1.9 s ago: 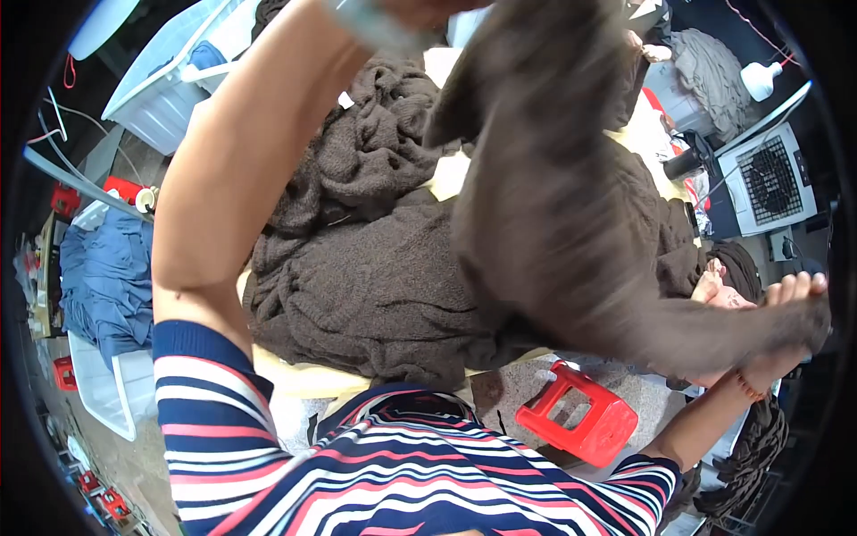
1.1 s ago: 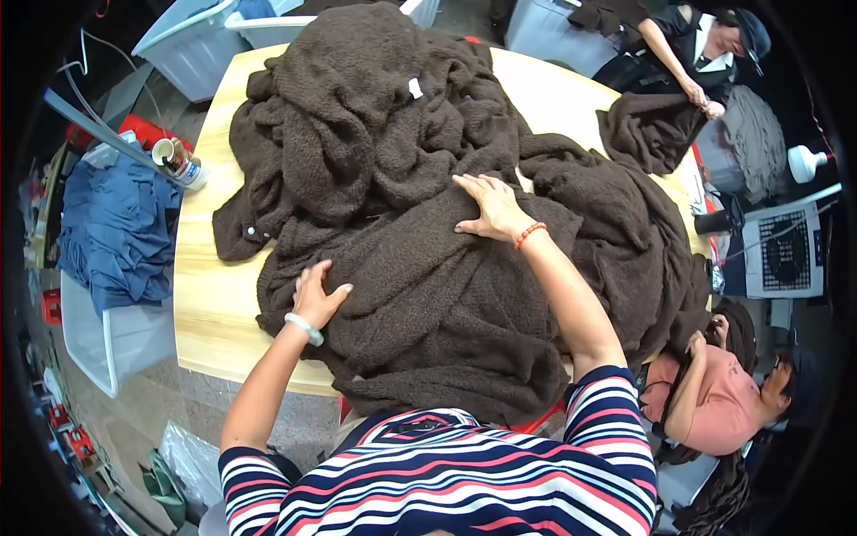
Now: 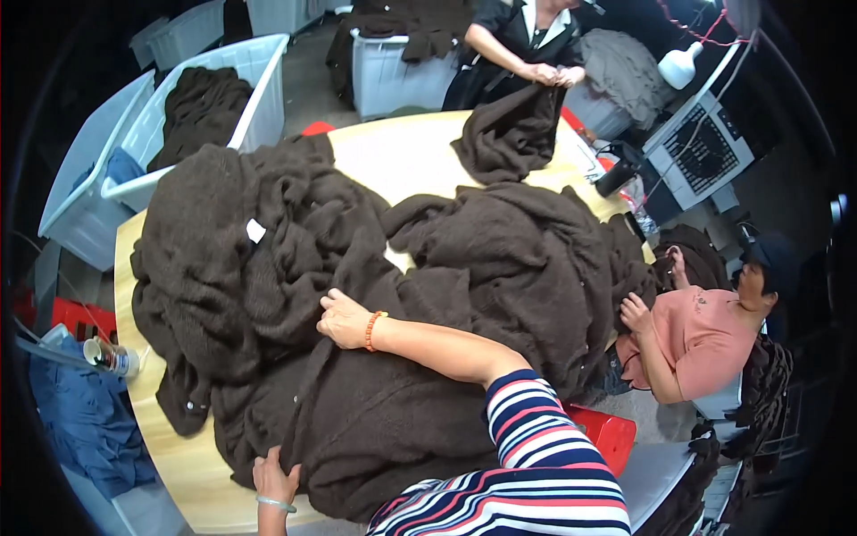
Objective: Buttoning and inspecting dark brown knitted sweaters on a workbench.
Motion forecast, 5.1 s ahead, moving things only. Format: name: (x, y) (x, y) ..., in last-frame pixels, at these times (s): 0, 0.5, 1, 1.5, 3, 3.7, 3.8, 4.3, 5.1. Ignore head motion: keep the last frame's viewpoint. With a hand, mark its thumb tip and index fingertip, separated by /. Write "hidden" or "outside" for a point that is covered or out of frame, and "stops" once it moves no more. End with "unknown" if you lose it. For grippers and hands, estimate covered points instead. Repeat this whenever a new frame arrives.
dark brown knitted sweater: (382, 409) (378, 371) (384, 401) (374, 409) (369, 413) (431, 390) (428, 391) (365, 409) (408, 381)
left hand: (298, 471)/(279, 451) (178, 400)/(172, 380) (318, 475)/(311, 464) (348, 506)/(324, 481) (356, 474)/(352, 466) (326, 476)/(326, 472) (320, 476)/(322, 472) (310, 459)/(305, 452) (320, 458)/(323, 458)
right hand: (330, 333)/(336, 332) (553, 179)/(536, 158) (502, 413)/(502, 387) (494, 403)/(486, 393) (453, 401)/(443, 386) (345, 485)/(342, 471) (340, 485)/(339, 475) (360, 484)/(354, 472) (339, 472)/(332, 462)

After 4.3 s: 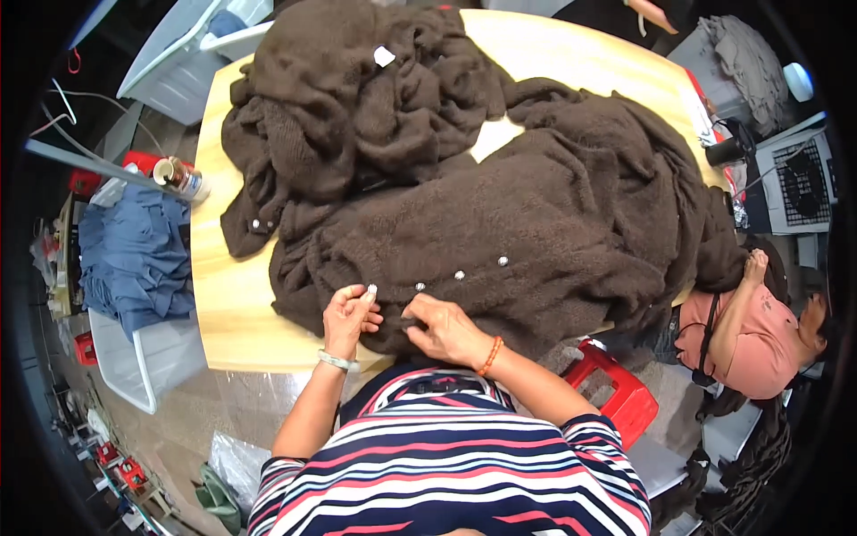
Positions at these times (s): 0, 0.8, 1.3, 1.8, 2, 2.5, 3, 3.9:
dark brown knitted sweater: (449, 248) (494, 234) (489, 236) (491, 231) (487, 231) (462, 241) (459, 250) (458, 254)
left hand: (367, 295)/(364, 290) (378, 297)/(380, 298) (376, 301)/(381, 305) (380, 322)/(373, 301) (387, 320)/(387, 309) (389, 316)/(392, 310) (391, 319)/(394, 314) (396, 345)/(398, 338)
right hand: (410, 331)/(409, 318) (394, 312)/(392, 299) (394, 317)/(393, 304) (398, 317)/(397, 300) (400, 321)/(399, 304) (413, 324)/(409, 309) (411, 328)/(407, 313) (411, 348)/(411, 342)

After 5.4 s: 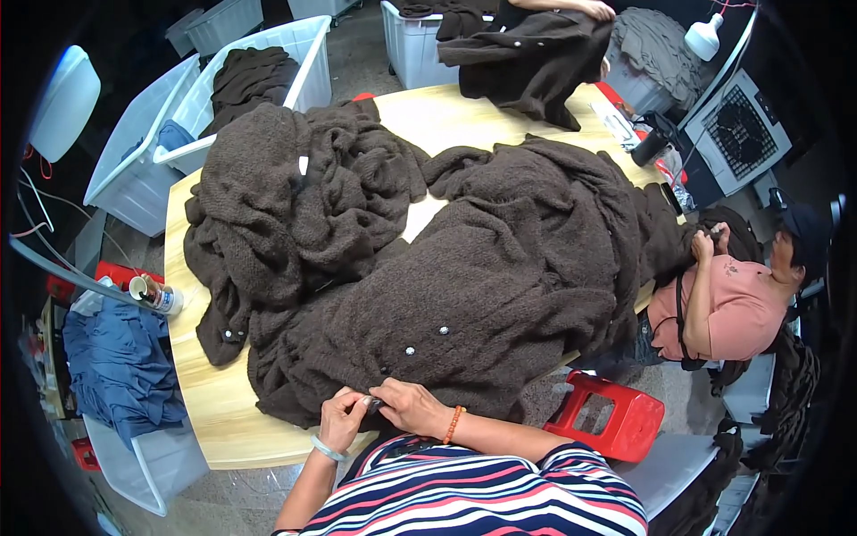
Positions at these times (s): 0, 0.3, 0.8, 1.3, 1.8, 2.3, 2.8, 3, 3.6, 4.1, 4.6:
dark brown knitted sweater: (422, 308) (418, 310) (400, 324) (407, 331) (411, 330) (407, 333) (407, 331) (405, 332) (408, 325) stops
left hand: (368, 400)/(368, 402) (365, 404)/(368, 404) (372, 413)/(369, 396) (367, 404)/(370, 399) (367, 404)/(370, 400) (365, 411)/(367, 405) (350, 408)/(346, 393) (391, 415)/(389, 395) (384, 385)/(385, 374) (386, 387)/(386, 387) (391, 394)/(391, 385)
right hand: (381, 408)/(372, 390) (380, 412)/(372, 393) (382, 411)/(376, 395) (389, 407)/(378, 396) (391, 403)/(380, 398) (377, 407)/(385, 410) (402, 399)/(396, 392) (397, 411)/(391, 403) (401, 408)/(396, 401) (400, 399)/(400, 389) (404, 392)/(396, 379)

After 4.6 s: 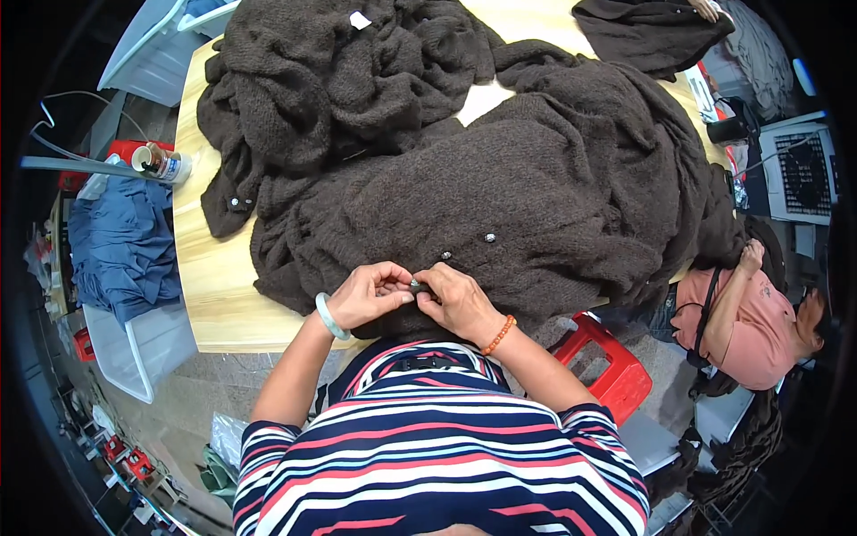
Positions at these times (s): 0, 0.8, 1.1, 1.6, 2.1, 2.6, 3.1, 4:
dark brown knitted sweater: (449, 214) (442, 219) (442, 220) (440, 221) (438, 223) (434, 226) (437, 227) (438, 220)
left hand: (408, 294)/(409, 284) (398, 287)/(401, 283) (399, 286)/(401, 283) (400, 288)/(407, 282) (396, 297)/(401, 291) (374, 301)/(370, 293) (419, 313)/(421, 306) (423, 273)/(427, 262)
right hand: (423, 295)/(418, 278) (423, 294)/(416, 281) (421, 296)/(415, 282) (430, 293)/(420, 282) (424, 304)/(418, 299) (432, 309)/(434, 300) (435, 311)/(431, 302) (438, 307)/(437, 297)

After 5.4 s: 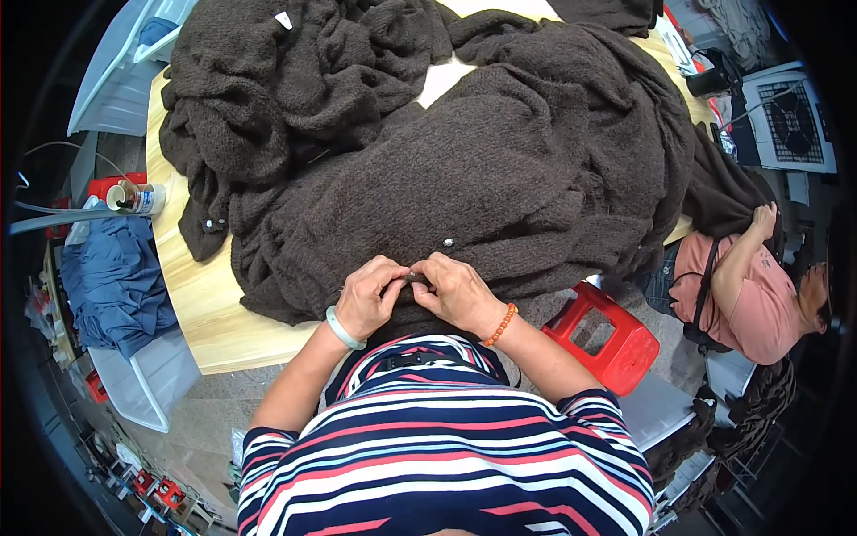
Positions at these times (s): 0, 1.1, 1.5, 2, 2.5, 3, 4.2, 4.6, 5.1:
dark brown knitted sweater: (408, 214) (406, 218) (407, 218) (413, 217) (416, 214) (425, 197) (421, 208) stops
left hand: (400, 282)/(403, 271) (396, 281)/(399, 277) (377, 284)/(372, 273) (441, 302)/(439, 287) (424, 288)/(431, 276) (438, 249)/(435, 243) (429, 267)/(434, 261) stops
right hand: (418, 286)/(417, 269) (419, 287)/(416, 280) (445, 289)/(443, 278) (451, 286)/(447, 261) (451, 290)/(451, 285) (447, 276)/(451, 266) (454, 275)/(450, 262) stops

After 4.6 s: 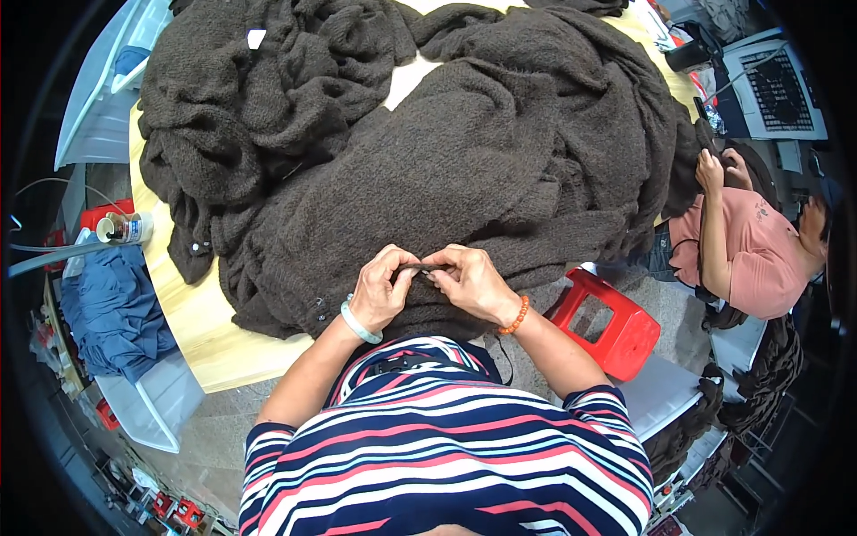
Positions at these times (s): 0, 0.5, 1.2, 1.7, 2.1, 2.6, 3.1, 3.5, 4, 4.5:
dark brown knitted sweater: (395, 214) (394, 214) (396, 215) (396, 218) (392, 218) (399, 216) (390, 240) (460, 224) (182, 80) (182, 80)
dark brown knitted sweater: hidden hidden hidden hidden hidden hidden hidden (246, 235) (246, 235) (357, 243)
left hand: (408, 271)/(412, 264) (413, 273)/(415, 267) (412, 274)/(415, 267) (409, 281)/(414, 274) (408, 290)/(413, 283) (410, 290)/(411, 250) (476, 340)/(462, 239) (455, 123)/(477, 81) (217, 139)/(220, 120) (301, 318)/(283, 297)
right hand: (436, 274)/(428, 264) (434, 279)/(430, 267) (441, 276)/(435, 268) (441, 285)/(433, 278) (440, 293)/(434, 288) (430, 290)/(446, 296) (499, 343)/(479, 298) (548, 162)/(538, 109) (494, 220)/(496, 186) (485, 249)/(481, 234)

